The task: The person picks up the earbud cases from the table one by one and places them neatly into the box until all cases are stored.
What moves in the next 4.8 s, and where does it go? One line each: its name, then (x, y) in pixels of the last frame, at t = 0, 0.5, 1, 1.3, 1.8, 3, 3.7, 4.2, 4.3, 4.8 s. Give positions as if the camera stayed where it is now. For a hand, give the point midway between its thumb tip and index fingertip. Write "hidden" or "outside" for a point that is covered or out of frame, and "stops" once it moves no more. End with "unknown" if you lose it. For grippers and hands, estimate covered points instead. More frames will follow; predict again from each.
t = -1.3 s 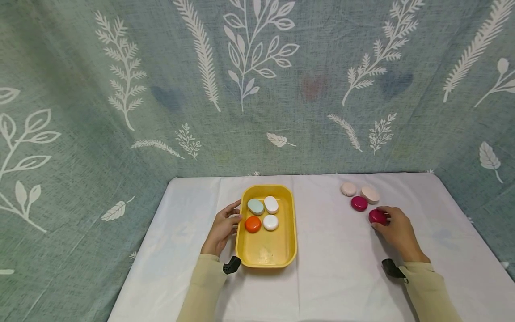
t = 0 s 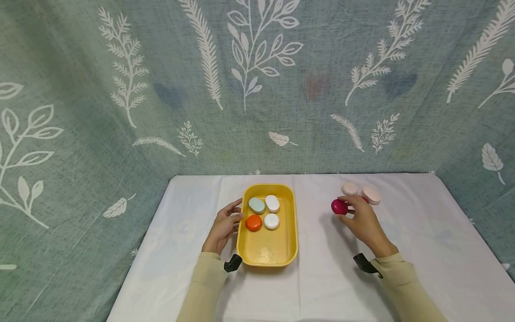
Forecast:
round magenta earbud case: (340, 207) (323, 206) (309, 206) (301, 206) (290, 208) (266, 218) (259, 223) (254, 229) (254, 230) (253, 235)
right hand: (333, 209) (317, 208) (302, 209) (294, 209) (281, 211) (257, 222) (250, 228) (245, 234) (245, 235) (244, 240)

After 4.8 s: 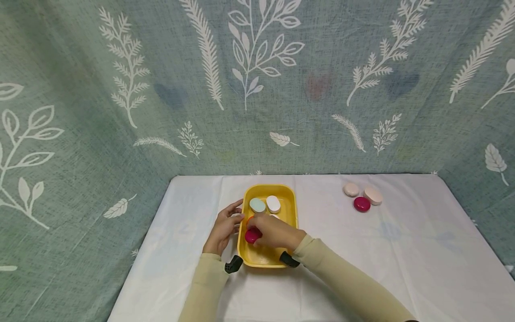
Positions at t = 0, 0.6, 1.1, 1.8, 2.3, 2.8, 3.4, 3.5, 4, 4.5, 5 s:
round magenta earbud case: (253, 235) (263, 240) stops
round magenta earbud case: (362, 205) (362, 205) (362, 205) (362, 205) (362, 205) (363, 204) (358, 208) (357, 209) (353, 211) (342, 210) (325, 209)
right hand: (245, 241) (253, 232) (295, 212) (340, 207) (357, 204) (359, 206) (352, 209) (351, 210) (346, 211) (334, 212) (317, 211)

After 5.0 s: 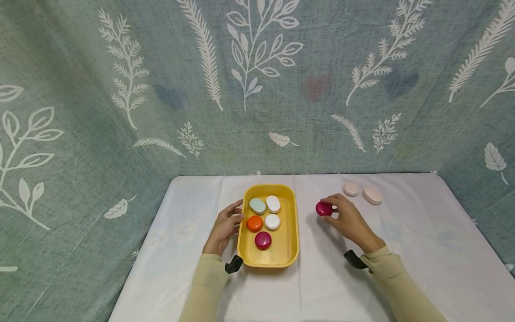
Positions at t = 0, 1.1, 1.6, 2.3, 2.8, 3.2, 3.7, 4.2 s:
round magenta earbud case: (324, 208) (291, 214) (280, 219) (275, 229) (275, 234) (282, 237) stops
right hand: (316, 211) (282, 218) (271, 223) (267, 233) (269, 237) (270, 234) (291, 211) (330, 203)

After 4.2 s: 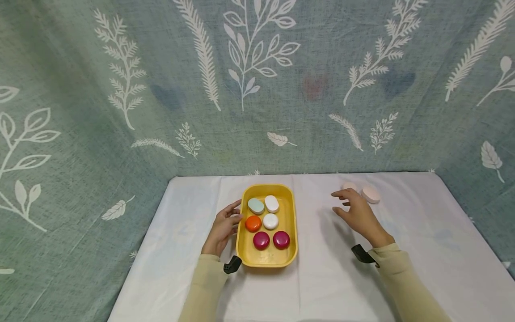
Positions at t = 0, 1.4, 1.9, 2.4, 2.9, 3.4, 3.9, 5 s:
oblong pale pink earbud case: (371, 194) (371, 194) (371, 194) (368, 197) (353, 198) (330, 202) (312, 207) (276, 224)
right hand: (328, 203) (369, 195) (367, 195) (364, 198) (350, 199) (327, 204) (307, 210) (269, 228)

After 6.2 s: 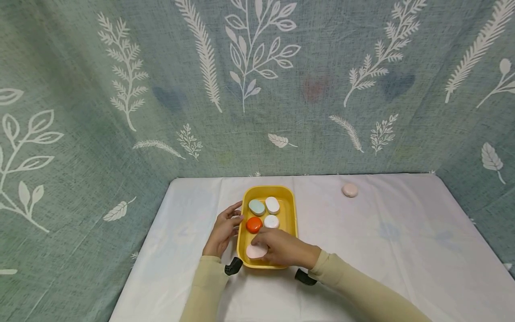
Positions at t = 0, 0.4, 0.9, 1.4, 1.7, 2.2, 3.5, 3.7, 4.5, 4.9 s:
round pale pink earbud case: (350, 190) (350, 190) (350, 190) (350, 190) (350, 190) (350, 190) (343, 195) (341, 197) (319, 202) (307, 205)
right hand: (251, 255) (255, 255) (278, 232) (318, 206) (338, 198) (352, 195) (336, 195) (334, 197) (311, 203) (300, 209)

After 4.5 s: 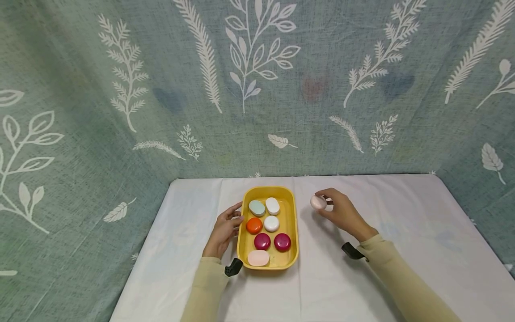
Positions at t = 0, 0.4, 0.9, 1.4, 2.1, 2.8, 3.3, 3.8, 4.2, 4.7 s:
round pale pink earbud case: (319, 202) (308, 206) (296, 215) (288, 228) (282, 239) (277, 251) (278, 258) stops
right hand: (311, 204) (300, 209) (288, 220) (280, 232) (273, 243) (270, 256) (269, 256) (287, 239) (313, 231) (337, 223)

